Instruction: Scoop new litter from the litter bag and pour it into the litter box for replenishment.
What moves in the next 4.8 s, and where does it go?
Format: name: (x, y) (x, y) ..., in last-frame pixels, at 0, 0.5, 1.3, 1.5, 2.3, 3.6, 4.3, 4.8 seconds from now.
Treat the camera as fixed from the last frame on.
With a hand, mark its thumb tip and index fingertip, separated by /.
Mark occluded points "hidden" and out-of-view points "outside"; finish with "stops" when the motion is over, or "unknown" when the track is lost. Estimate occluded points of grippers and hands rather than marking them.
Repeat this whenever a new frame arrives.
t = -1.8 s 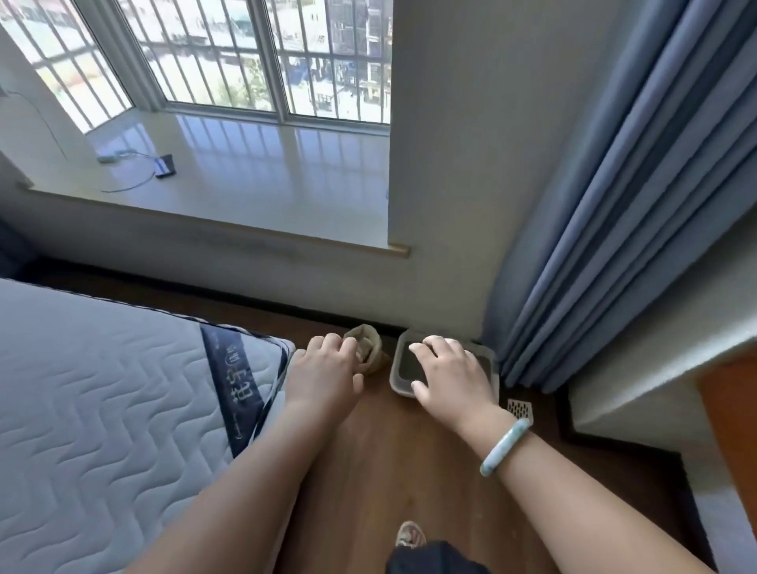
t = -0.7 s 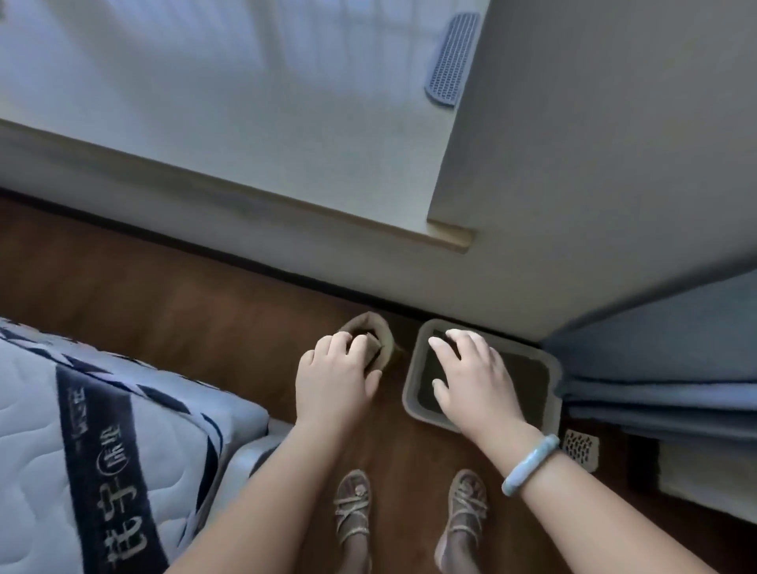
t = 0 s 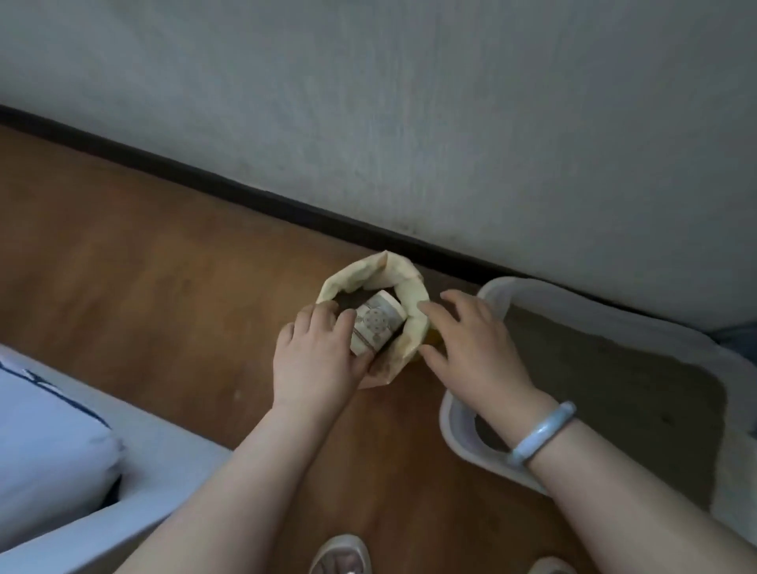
white patterned paper cup: (376, 322) (376, 322) (370, 314) (390, 308) (397, 317) (378, 319) (389, 305) (414, 301)
left hand: (369, 358)/(348, 322) (373, 360)/(352, 302) (365, 359)/(347, 284) (361, 348)/(352, 285) (344, 321)/(364, 279) (359, 327)/(364, 282) (364, 342)/(358, 284) (367, 348)/(359, 286)
right hand: (421, 340)/(418, 294) (385, 335)/(362, 291) (395, 328)/(370, 287) (401, 319)/(378, 278) (403, 321)/(381, 281) (386, 339)/(371, 299) (395, 335)/(392, 289) (415, 339)/(414, 276)

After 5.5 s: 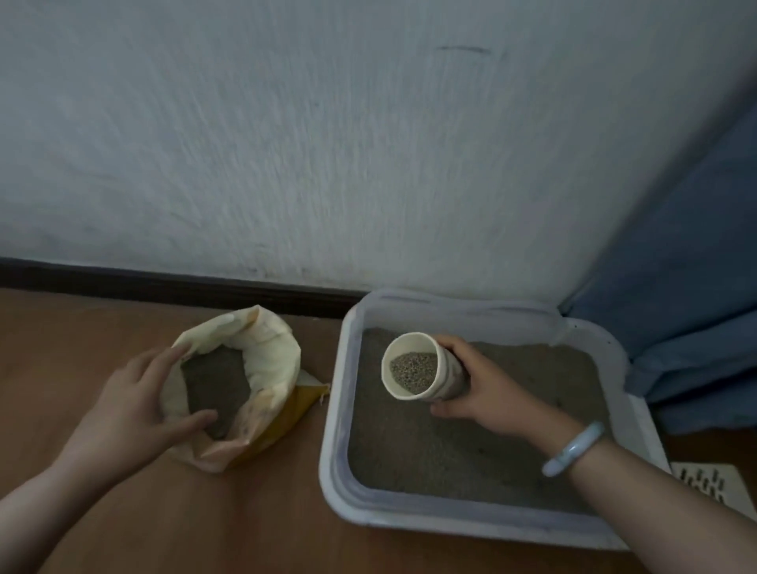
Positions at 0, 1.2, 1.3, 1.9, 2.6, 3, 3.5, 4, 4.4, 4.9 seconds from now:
white patterned paper cup: (425, 369) (452, 421) (460, 425) (479, 459) (553, 430) (477, 386) (331, 325) (252, 358) (226, 375) (224, 385)
left hand: (213, 419)/(196, 344) (391, 420)/(372, 354) (393, 424)/(372, 354) (376, 443)/(371, 366) (398, 441)/(371, 363) (370, 411)/(351, 343) (251, 397)/(240, 344) (200, 404)/(187, 341) (209, 394)/(194, 333) (211, 386)/(200, 332)
right hand: (429, 412)/(423, 346) (465, 444)/(440, 385) (474, 443)/(447, 385) (500, 453)/(458, 416) (577, 447)/(538, 389) (483, 429)/(472, 359) (336, 365)/(324, 299) (262, 366)/(238, 319) (233, 365)/(219, 332) (217, 401)/(199, 352)

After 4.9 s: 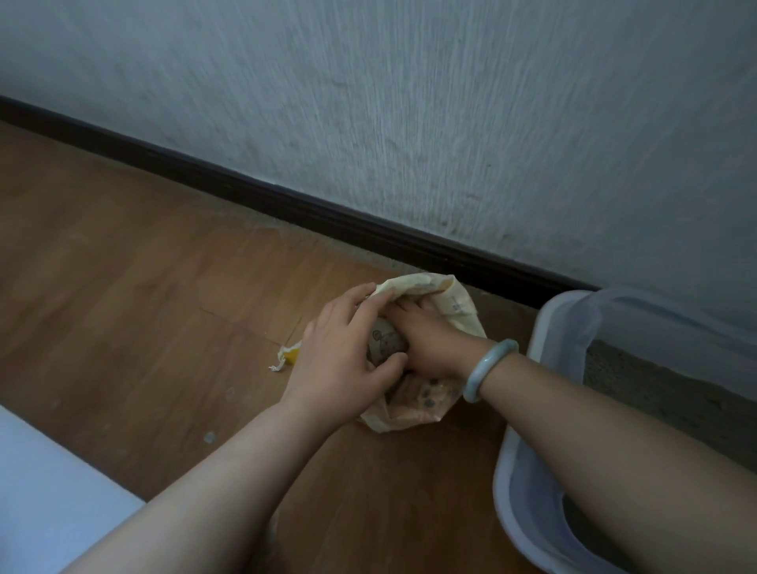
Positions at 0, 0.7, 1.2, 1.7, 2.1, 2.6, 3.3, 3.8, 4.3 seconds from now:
white patterned paper cup: (386, 342) (386, 346) (394, 343) (403, 332) (403, 338) (423, 320) (502, 288) (740, 388) (721, 470)
left hand: (404, 353)/(394, 286) (354, 354)/(383, 288) (381, 362)/(387, 291) (401, 369)/(390, 289) (407, 373)/(386, 289) (404, 376)/(385, 289) (472, 366)/(436, 284) (654, 452)/(614, 332) (657, 478)/(614, 366)
right hand: (378, 357)/(366, 300) (398, 355)/(371, 302) (390, 355)/(373, 307) (410, 372)/(396, 305) (405, 372)/(397, 307) (426, 363)/(412, 287) (491, 341)/(502, 251) (718, 449)/(752, 355) (712, 522)/(716, 432)

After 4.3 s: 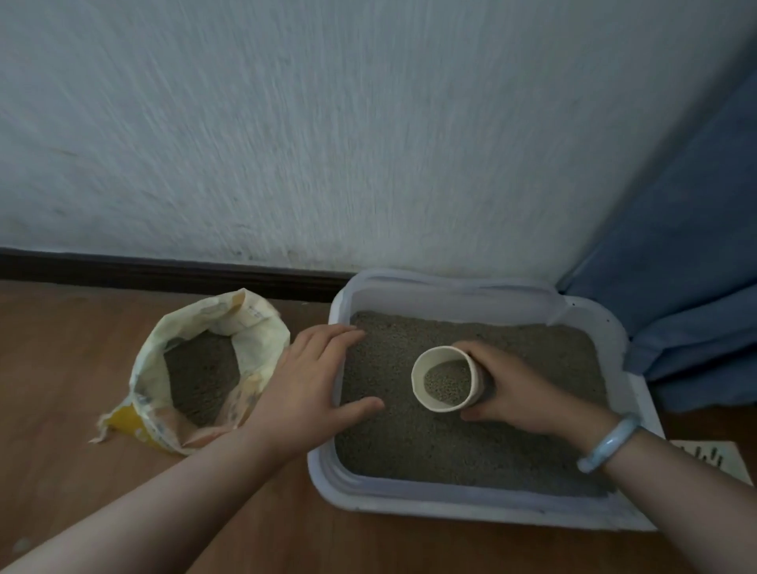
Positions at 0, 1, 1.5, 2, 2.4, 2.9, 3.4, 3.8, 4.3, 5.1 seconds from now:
white patterned paper cup: (451, 379) (455, 431) (456, 428) (523, 432) (464, 378) (413, 305) (244, 331) (193, 366) (190, 359) (200, 367)
left hand: (385, 398)/(364, 329) (382, 400)/(365, 338) (382, 401)/(365, 340) (384, 401)/(365, 340) (382, 402)/(363, 339) (323, 381)/(312, 327) (232, 423)/(224, 428) (214, 432)/(219, 432) (216, 425)/(220, 430) (357, 397)/(356, 368)
right hand: (455, 418)/(441, 353) (468, 443)/(431, 395) (467, 448)/(430, 394) (536, 454)/(501, 409) (473, 416)/(456, 352) (413, 339)/(421, 280) (245, 352)/(237, 288) (216, 357)/(190, 334) (223, 363)/(186, 356) (390, 381)/(383, 367)

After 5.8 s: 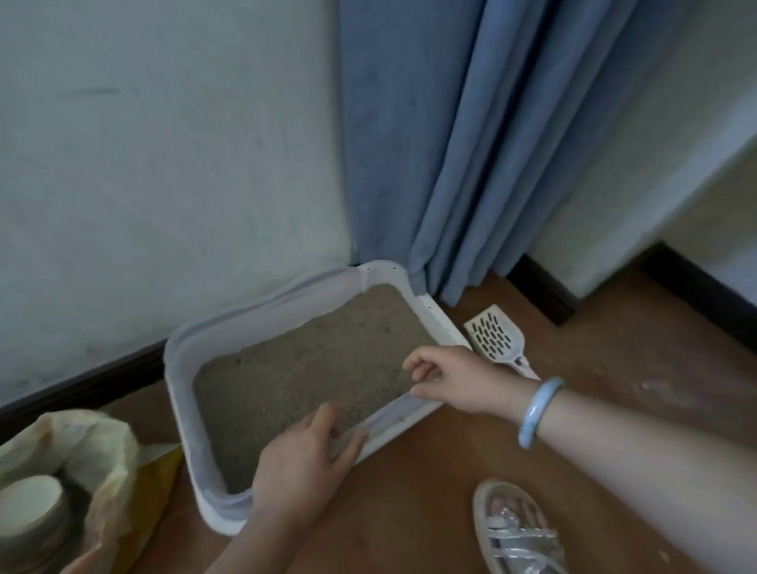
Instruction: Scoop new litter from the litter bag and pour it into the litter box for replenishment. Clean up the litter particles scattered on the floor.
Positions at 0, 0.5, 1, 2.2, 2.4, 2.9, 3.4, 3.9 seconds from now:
left hand: (367, 427)/(349, 408) (362, 433)/(341, 404) (366, 438)/(335, 415) (388, 554)/(343, 508) (386, 558)/(345, 514) (374, 558)/(352, 521) (372, 553)/(351, 520) (317, 532)/(338, 518)
right hand: (408, 387)/(402, 365) (406, 400)/(403, 385) (414, 408)/(417, 400) (405, 519)/(389, 487) (406, 536)/(391, 512) (396, 520)/(402, 521) (393, 504)/(410, 509) (389, 530)/(392, 525)

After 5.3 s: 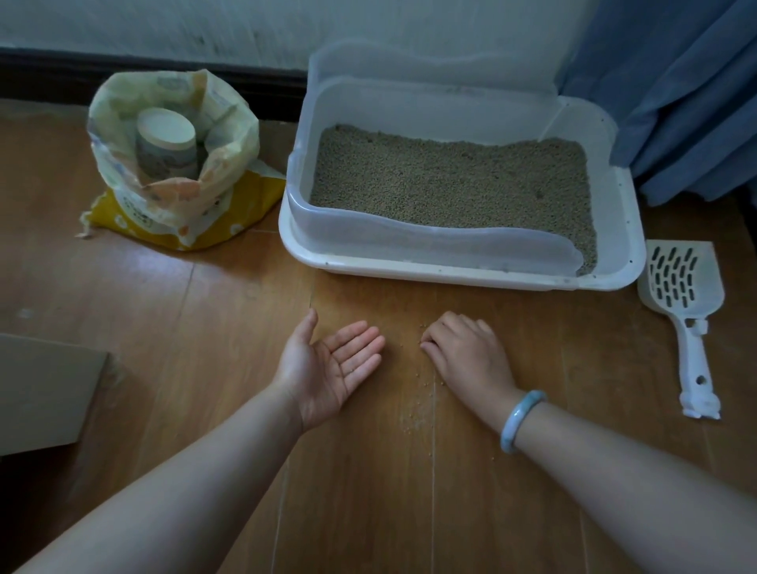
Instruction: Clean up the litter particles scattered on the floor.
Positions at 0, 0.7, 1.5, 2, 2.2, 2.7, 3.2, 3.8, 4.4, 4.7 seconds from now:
left hand: (318, 309)/(369, 329) (315, 312)/(366, 334) (319, 308)/(376, 334) (312, 306)/(367, 332) (313, 304)/(367, 330) (315, 306)/(367, 332) (306, 304)/(359, 329) (308, 306)/(362, 331) (317, 306)/(369, 332) (336, 307)/(390, 338)
right hand: (425, 346)/(430, 346) (430, 327)/(431, 321) (368, 348)/(375, 352) (430, 358)/(431, 348) (405, 354)/(405, 345) (401, 357)/(402, 352) (417, 346)/(417, 340) (416, 336)/(417, 340) (415, 371)/(418, 371) (366, 365)/(352, 358)

